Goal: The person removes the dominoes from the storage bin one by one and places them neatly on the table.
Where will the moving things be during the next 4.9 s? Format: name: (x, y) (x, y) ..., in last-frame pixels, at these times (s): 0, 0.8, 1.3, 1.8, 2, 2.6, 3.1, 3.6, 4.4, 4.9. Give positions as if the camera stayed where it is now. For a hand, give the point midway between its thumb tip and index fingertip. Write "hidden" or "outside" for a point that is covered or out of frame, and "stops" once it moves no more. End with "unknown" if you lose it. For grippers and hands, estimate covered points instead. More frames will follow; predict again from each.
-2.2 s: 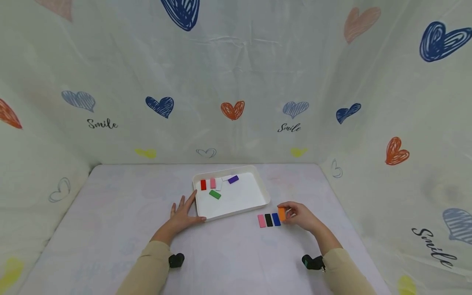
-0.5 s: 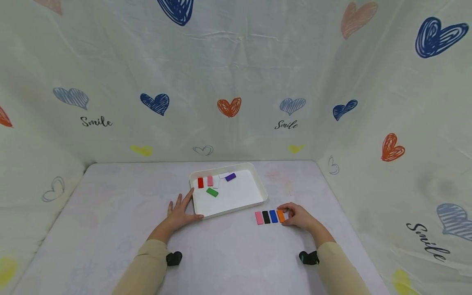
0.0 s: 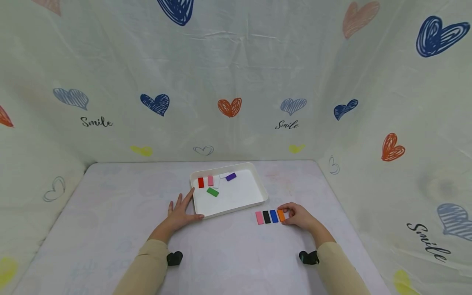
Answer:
right hand: (278, 218) (278, 217) (273, 205) (246, 193) (239, 192) (219, 191) (215, 187) stops

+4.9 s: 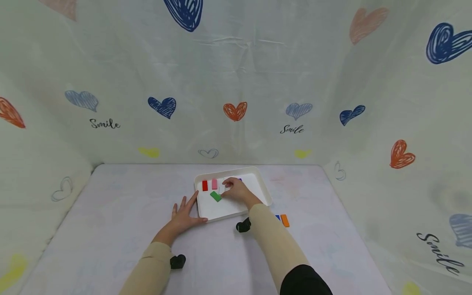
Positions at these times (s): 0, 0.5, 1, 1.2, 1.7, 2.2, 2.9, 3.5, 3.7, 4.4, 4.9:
white domino: (222, 188) (227, 189) (237, 193) (242, 194) (258, 200) (278, 206) (293, 217) stops
right hand: (219, 191) (224, 190) (234, 195) (240, 197) (256, 203) (277, 209) (291, 218) stops

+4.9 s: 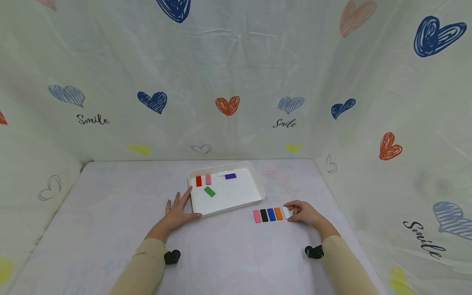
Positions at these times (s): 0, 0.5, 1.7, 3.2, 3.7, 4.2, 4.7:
right hand: (285, 215) (284, 206) (226, 195) (206, 196) stops

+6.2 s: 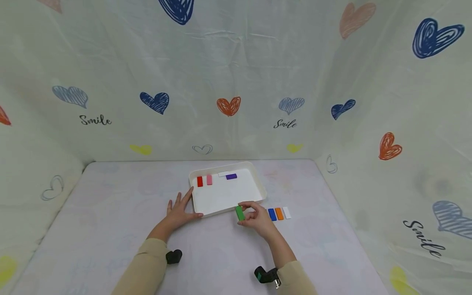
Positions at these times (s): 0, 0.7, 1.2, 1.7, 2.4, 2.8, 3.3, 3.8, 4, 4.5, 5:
green domino: (240, 213) (258, 225) (263, 229) (262, 230) stops
right hand: (236, 215) (254, 227) (259, 232) (258, 234) (257, 235) (258, 235) (259, 235) (258, 235) (258, 235) (261, 228) (246, 203)

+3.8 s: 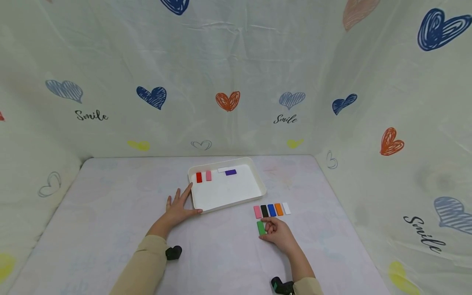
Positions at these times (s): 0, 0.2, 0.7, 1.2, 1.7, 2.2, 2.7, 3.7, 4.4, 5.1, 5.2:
right hand: (258, 231) (258, 231) (261, 224) (245, 200) (230, 186) (226, 179) (226, 177) (225, 181) stops

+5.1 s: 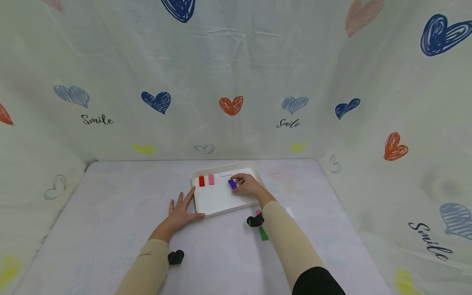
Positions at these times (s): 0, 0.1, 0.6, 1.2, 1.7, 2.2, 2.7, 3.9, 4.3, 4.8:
purple domino: (232, 184) (232, 184) (238, 185) (249, 203) (259, 217) (270, 225) (274, 230) stops
right hand: (229, 187) (229, 187) (234, 187) (246, 205) (257, 220) (267, 227) (270, 232) stops

